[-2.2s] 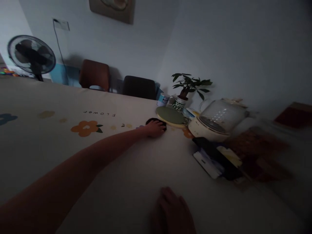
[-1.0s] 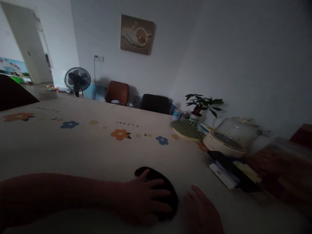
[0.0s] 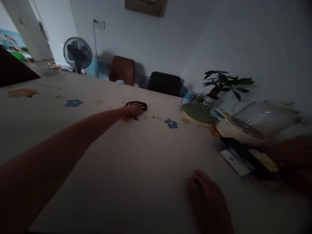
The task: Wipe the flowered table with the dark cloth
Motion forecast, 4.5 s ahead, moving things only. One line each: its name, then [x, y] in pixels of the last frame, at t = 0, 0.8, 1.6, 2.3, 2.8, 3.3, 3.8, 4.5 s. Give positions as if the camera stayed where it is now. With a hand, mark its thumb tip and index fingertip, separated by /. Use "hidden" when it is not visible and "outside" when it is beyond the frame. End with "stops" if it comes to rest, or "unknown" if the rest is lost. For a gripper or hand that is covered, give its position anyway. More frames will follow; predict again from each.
dark cloth: [136, 106] [90, 177] [101, 133] [134, 116] [121, 103] [132, 103] [71, 94] [121, 114]
left hand: [142, 112]/[145, 109] [72, 203]/[95, 193] [106, 124]/[110, 124] unknown
right hand: [191, 182]/[190, 178] [187, 181]/[189, 177] [166, 148]/[166, 140] [123, 114]/[127, 114] [116, 111]/[121, 107] [124, 112]/[129, 109] [67, 105]/[67, 100] [107, 104]/[109, 104]

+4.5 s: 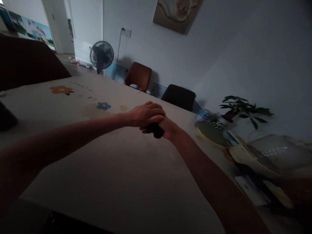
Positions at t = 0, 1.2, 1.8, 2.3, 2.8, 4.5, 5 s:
dark cloth: [155, 129] [211, 164] [271, 192] [236, 140] [217, 143] [131, 109] [146, 171]
left hand: [161, 115]/[164, 115] [222, 156]/[209, 160] [279, 179]/[275, 181] [240, 136]/[229, 137] [216, 138]/[210, 139] [137, 99]/[131, 108] [148, 169]/[146, 167]
right hand: [144, 118]/[145, 118] [204, 167]/[206, 166] [261, 192]/[265, 196] [225, 137]/[220, 135] [212, 144]/[210, 139] [133, 105]/[132, 99] [143, 180]/[147, 168]

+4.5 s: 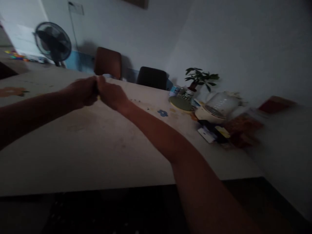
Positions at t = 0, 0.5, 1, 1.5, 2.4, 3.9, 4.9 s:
dark cloth: [96, 90] [127, 141] [113, 139] [117, 121] [130, 139] stops
plastic bottle of dark drink: hidden outside outside outside outside [66, 100] [18, 94]
left hand: [100, 81]/[98, 92] [125, 137]/[125, 138] [98, 140]/[105, 136] [95, 129]/[99, 128] outside [60, 105]/[70, 92] [30, 98]/[24, 84]
right hand: [100, 88]/[97, 84] [125, 148]/[128, 140] [115, 127]/[117, 133] [117, 96]/[120, 102] [101, 105]/[104, 109] [94, 96]/[92, 97] [152, 66]/[150, 69]

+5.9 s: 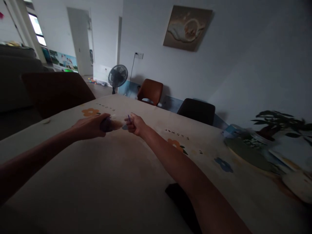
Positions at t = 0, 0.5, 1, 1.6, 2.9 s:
plastic bottle of dark drink: [107, 124] [110, 119] [114, 115] [51, 112] [28, 120]
left hand: [104, 131]/[109, 117] [107, 125]/[115, 112] [112, 122]/[116, 109] [64, 124]/[58, 104] [50, 145]/[40, 132]
right hand: [130, 114]/[126, 118] [131, 116]/[133, 117] [133, 110]/[134, 113] [144, 113]/[140, 110] [184, 205]/[178, 195]

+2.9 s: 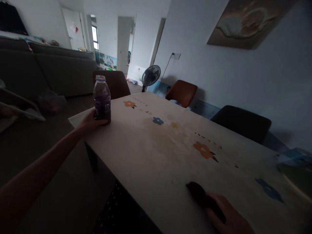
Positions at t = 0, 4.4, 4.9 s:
dark cloth: [205, 198] [145, 173] [216, 231]
plastic bottle of dark drink: [102, 101] [115, 111] [115, 111]
right hand: [209, 200]/[203, 193] [143, 187]/[138, 171] outside/[209, 218]

